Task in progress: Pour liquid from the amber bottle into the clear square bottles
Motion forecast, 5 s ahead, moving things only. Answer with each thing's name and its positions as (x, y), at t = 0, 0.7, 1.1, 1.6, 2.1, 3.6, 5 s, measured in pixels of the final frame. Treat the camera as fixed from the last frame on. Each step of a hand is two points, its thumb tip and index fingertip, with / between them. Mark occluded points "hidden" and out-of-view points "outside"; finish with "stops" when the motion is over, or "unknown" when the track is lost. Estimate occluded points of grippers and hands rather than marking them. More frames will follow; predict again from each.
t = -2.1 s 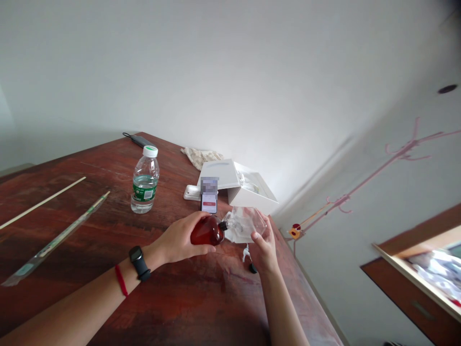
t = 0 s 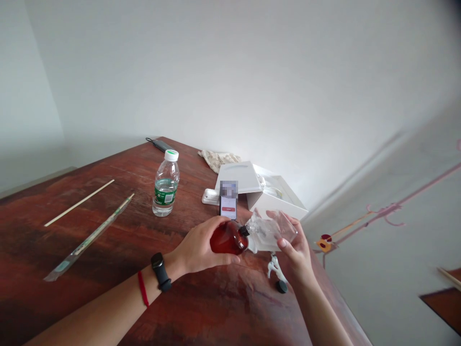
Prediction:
amber bottle: (228, 238) (233, 243) (237, 250) (238, 250) stops
clear square bottle: (272, 231) (281, 234) (287, 240) (282, 238) stops
left hand: (243, 264)/(234, 227) (249, 272)/(239, 228) (250, 281)/(241, 232) (252, 278)/(242, 234) stops
right hand: (277, 237)/(280, 217) (287, 243)/(288, 220) (292, 251)/(294, 226) (289, 252)/(293, 226) (289, 251)/(292, 225) (287, 248)/(291, 222) (287, 249)/(293, 220)

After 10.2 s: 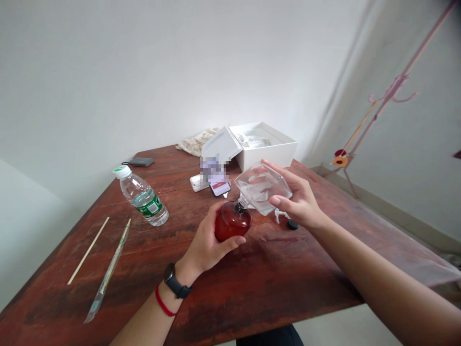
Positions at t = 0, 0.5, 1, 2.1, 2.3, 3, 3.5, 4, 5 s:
amber bottle: (233, 222) (232, 222) (232, 222) (231, 223) (230, 223) (230, 223) (228, 223) (225, 223) (220, 227)
clear square bottle: (263, 187) (263, 187) (263, 187) (263, 189) (263, 188) (262, 187) (256, 187) (248, 189) (226, 194)
left hand: (247, 240)/(230, 203) (246, 240)/(230, 203) (247, 240)/(230, 204) (247, 241)/(231, 204) (247, 242)/(231, 203) (245, 242)/(231, 204) (242, 241)/(228, 204) (241, 246)/(227, 205) (236, 259)/(229, 212)
right hand: (266, 199)/(261, 162) (265, 199)/(260, 163) (265, 199)/(260, 163) (268, 198)/(263, 164) (270, 197)/(264, 163) (268, 195)/(262, 163) (261, 195)/(256, 162) (251, 199)/(245, 163) (228, 205)/(217, 168)

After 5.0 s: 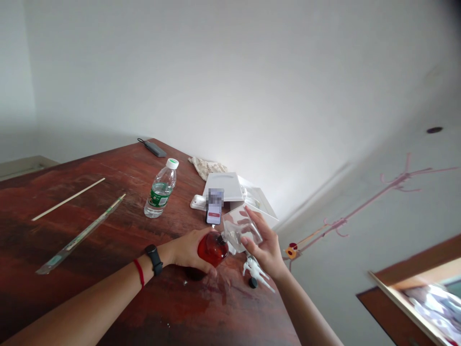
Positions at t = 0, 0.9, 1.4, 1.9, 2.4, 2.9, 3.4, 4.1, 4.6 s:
amber bottle: (212, 250) (211, 249) (212, 249) (212, 249) (211, 249) (212, 249) (212, 248) (211, 249) (206, 235)
clear square bottle: (242, 230) (240, 225) (238, 224) (238, 224) (238, 225) (240, 225) (238, 229) (237, 234) (234, 235)
left hand: (217, 283)/(222, 242) (216, 282)/(221, 242) (214, 280)/(222, 238) (214, 280)/(222, 239) (214, 281)/(223, 239) (215, 281)/(221, 241) (217, 281)/(225, 238) (218, 274)/(221, 237) (218, 245)/(209, 222)
right hand: (241, 238)/(244, 208) (238, 236)/(240, 205) (235, 235)/(234, 203) (235, 235)/(234, 203) (235, 236)/(234, 204) (238, 235)/(238, 206) unknown

